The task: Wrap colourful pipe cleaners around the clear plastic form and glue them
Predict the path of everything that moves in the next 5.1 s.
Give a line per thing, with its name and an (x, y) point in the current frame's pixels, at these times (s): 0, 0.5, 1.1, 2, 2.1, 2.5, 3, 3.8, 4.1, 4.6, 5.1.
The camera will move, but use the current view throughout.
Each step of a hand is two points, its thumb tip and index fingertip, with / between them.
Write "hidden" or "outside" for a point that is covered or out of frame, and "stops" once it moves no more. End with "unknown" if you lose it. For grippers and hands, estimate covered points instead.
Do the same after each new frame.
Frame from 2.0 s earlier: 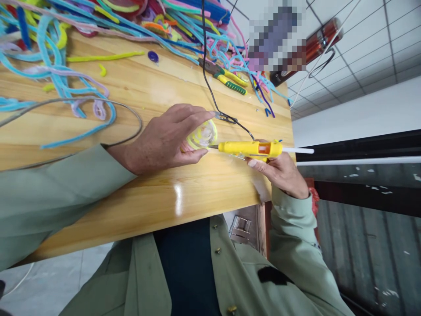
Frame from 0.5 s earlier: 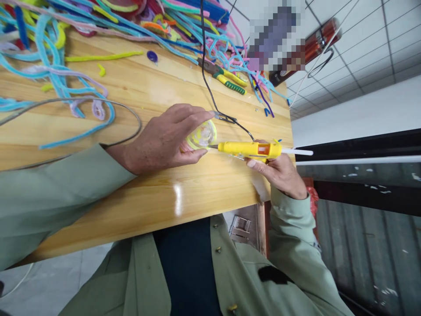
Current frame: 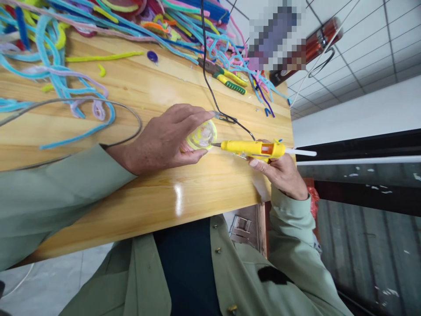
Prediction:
yellow hot glue gun: (257, 149) (255, 149) (279, 127) (259, 123) (259, 121) (257, 122) (255, 123) (283, 121) stops
left hand: (200, 145)/(218, 119) (199, 145)/(216, 117) (199, 146)/(216, 117) (202, 144)/(209, 115) (202, 145)/(210, 115) (200, 145)/(210, 113) (198, 145)/(215, 110) (199, 145)/(214, 113) (194, 147)/(205, 111) (201, 148)/(218, 114) (202, 146)/(214, 117)
right hand: (246, 163)/(244, 159) (245, 164)/(243, 159) (271, 141)/(259, 139) (261, 126)/(257, 135) (261, 125)/(258, 130) (257, 126)/(257, 124) (256, 136)/(245, 131) (278, 116)/(275, 110) (270, 107)/(246, 110) (217, 145)/(223, 115) (209, 147)/(209, 117)

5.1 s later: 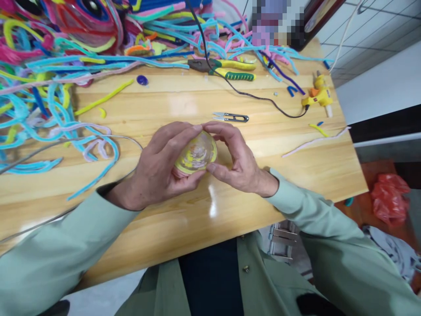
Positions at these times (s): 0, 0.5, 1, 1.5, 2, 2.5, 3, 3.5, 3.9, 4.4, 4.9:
right hand: (207, 168)/(201, 131) (207, 172)/(201, 130) (210, 169)/(202, 129) (213, 171)/(206, 128) (226, 159)/(223, 165) (213, 163)/(213, 140) (208, 168)/(208, 134) (222, 178)/(212, 162) (217, 190)/(208, 174) (218, 188)/(208, 170) (217, 192)/(205, 170)

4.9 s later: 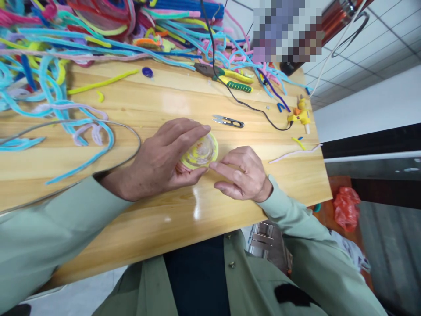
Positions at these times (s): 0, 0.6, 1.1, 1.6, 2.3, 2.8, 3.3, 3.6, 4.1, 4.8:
right hand: (213, 187)/(204, 166) (216, 185)/(210, 169) (211, 163)/(207, 130) (198, 190)/(211, 122) (187, 181)/(204, 122) (188, 171)/(191, 124) (198, 173)/(202, 122) (203, 173)/(199, 121) (211, 163)/(198, 123) (206, 170)/(195, 122)

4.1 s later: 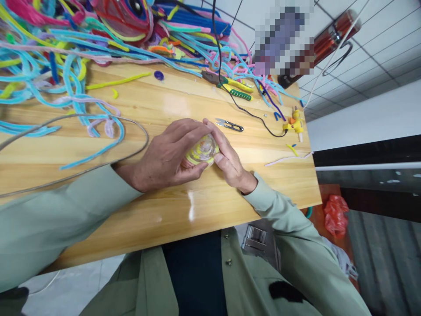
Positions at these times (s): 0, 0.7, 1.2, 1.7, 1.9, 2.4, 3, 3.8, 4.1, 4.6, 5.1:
left hand: (206, 164)/(216, 128) (206, 163)/(216, 127) (201, 165)/(216, 126) (198, 167)/(216, 130) (203, 166)/(218, 132) (210, 170)/(213, 129) (194, 161)/(211, 131) (198, 166)/(215, 132) (200, 166)/(218, 130) (200, 167)/(215, 128) (201, 166)/(210, 145)
right hand: (214, 160)/(205, 124) (209, 166)/(201, 122) (197, 167)/(195, 120) (213, 153)/(202, 128) (237, 141)/(223, 149) (200, 185)/(209, 124) (195, 181)/(209, 128) (204, 183)/(217, 125) (217, 158)/(219, 125) (216, 159)/(221, 125) (215, 162)/(210, 140)

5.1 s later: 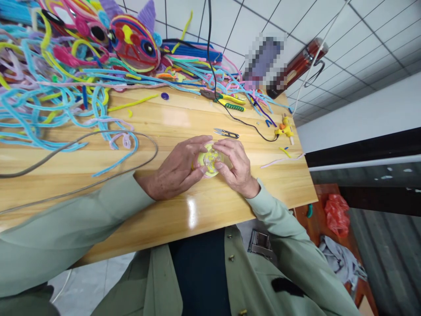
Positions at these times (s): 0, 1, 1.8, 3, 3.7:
clear plastic form wrapped in yellow and pink pipe cleaners: (209, 162) (208, 167) (210, 171) (212, 168) (212, 173)
left hand: (204, 169)/(211, 151) (213, 178)/(216, 152) (210, 179)/(219, 160) (206, 169)/(216, 158) (206, 175)/(217, 163)
right hand: (216, 165)/(210, 147) (215, 169)/(212, 157) (218, 169)/(214, 164) (210, 181)/(214, 156) (210, 185)/(217, 160)

